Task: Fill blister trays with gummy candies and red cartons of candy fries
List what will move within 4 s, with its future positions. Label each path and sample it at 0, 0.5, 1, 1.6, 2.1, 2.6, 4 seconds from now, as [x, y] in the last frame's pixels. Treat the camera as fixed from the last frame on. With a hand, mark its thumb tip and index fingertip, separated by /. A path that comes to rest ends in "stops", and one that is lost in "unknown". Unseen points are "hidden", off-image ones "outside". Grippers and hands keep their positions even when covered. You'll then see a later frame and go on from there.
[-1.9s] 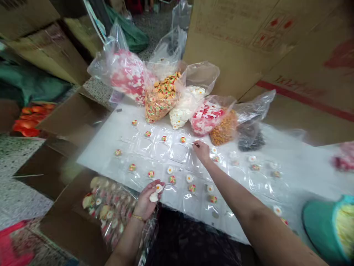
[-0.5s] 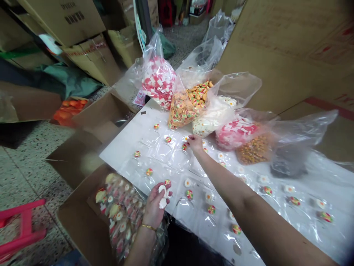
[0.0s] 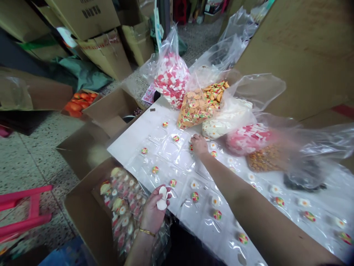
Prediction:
handful of fried-egg gummies: [162, 199] [169, 199] [156, 219] [155, 208] [152, 197] [143, 205] [149, 176]
fried-egg gummy: hidden [171, 189] [172, 172] stops
fried-egg gummy: hidden hidden hidden hidden [159, 193] [154, 158] [154, 158]
left hand: [164, 193]/[163, 187] [173, 194]/[169, 190] [159, 209]/[156, 202] [157, 202]/[154, 196] [161, 194]/[155, 185] [143, 202]/[141, 191] [141, 167]/[145, 162]
right hand: [194, 142]/[191, 143] [175, 187]/[172, 185] [174, 170]/[169, 173] [178, 177]/[171, 174] [159, 194]/[157, 190] [154, 156]/[152, 158] [179, 136]/[175, 132]

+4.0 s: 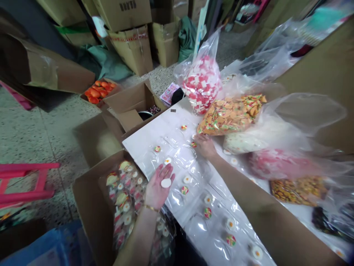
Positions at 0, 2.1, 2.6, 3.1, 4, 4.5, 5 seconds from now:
handful of fried-egg gummies: [166, 183] hidden hidden hidden [148, 193] [142, 213] [146, 202]
fried-egg gummy: hidden hidden hidden hidden [165, 146] [160, 141] hidden
right hand: [198, 144]/[194, 139] [270, 112]/[259, 108] unknown

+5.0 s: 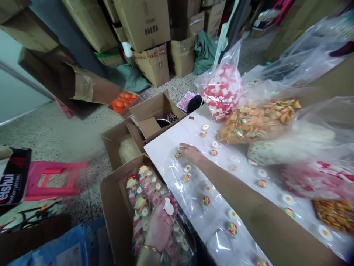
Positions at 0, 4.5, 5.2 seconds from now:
left hand: [167, 200]/[169, 195] outside outside

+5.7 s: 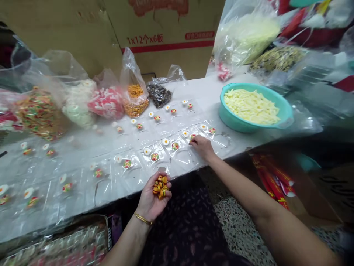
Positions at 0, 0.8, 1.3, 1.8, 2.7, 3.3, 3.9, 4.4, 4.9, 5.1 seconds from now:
handful of orange gummies: [160, 187] [164, 203] [177, 196] [173, 196] [150, 203] [143, 202] [128, 214] [121, 217] [109, 227] [101, 229]
left hand: [160, 173]/[164, 174] [166, 188]/[168, 186] [179, 183]/[182, 179] [176, 181]/[178, 177] [148, 187]/[154, 184] [140, 191]/[141, 189] [126, 201]/[128, 198] [119, 206]/[121, 202] [106, 214]/[107, 211] [99, 217]/[100, 214]
right hand: [191, 142]/[191, 143] [169, 194]/[165, 194] [215, 136]/[217, 138] [210, 136]/[208, 135] [171, 154]/[171, 157] [147, 191]/[143, 190] [150, 166]/[147, 169] [148, 160]/[144, 158] [119, 172]/[120, 174] [120, 177]/[122, 177]

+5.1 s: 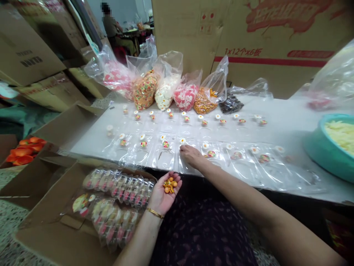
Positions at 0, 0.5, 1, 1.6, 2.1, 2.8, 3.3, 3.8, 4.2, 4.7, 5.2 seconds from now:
handful of orange gummies: [170, 185] [158, 178] [146, 178] [140, 177] [126, 180] [118, 175] [100, 187] [99, 192] [98, 177] [90, 188] [89, 195]
left hand: [169, 175]/[171, 173] [156, 168]/[160, 164] [147, 169]/[146, 167] [142, 167]/[141, 164] [126, 170]/[128, 168] [112, 162]/[122, 168] [95, 176]/[105, 175] [94, 181]/[102, 179] [97, 170]/[98, 165] [86, 177]/[92, 176] [86, 185]/[92, 183]
right hand: [183, 155]/[182, 156] [166, 173]/[160, 172] [158, 150]/[157, 151] [155, 151]/[153, 148] [143, 145]/[140, 146] [115, 168]/[113, 169] [122, 139]/[116, 140] [117, 145]/[117, 149] [106, 158]/[100, 158] [105, 138]/[103, 140] [103, 138]/[102, 141]

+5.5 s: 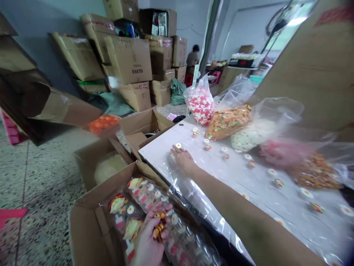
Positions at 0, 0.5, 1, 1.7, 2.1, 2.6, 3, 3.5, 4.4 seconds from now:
handful of orange gummies: [159, 228] [187, 229] [184, 214] [191, 209] [193, 204] [197, 202] [202, 201] [198, 206] [200, 203]
small orange gummy: hidden hidden [219, 161] [225, 153] [224, 156] [224, 156] [227, 155] hidden hidden
left hand: [162, 217]/[160, 203] [190, 210]/[187, 207] [186, 198]/[187, 191] [192, 192]/[192, 186] [194, 191]/[195, 186] [198, 188]/[199, 183] [204, 188]/[204, 183] [201, 192]/[201, 186] [202, 188]/[201, 189]
right hand: [176, 158]/[169, 152] [192, 218]/[192, 221] [219, 160]/[218, 160] [226, 156]/[222, 155] [226, 157]/[221, 154] [227, 155]/[223, 155] [228, 156]/[224, 156] [228, 154]/[224, 153] [226, 153]/[223, 151]

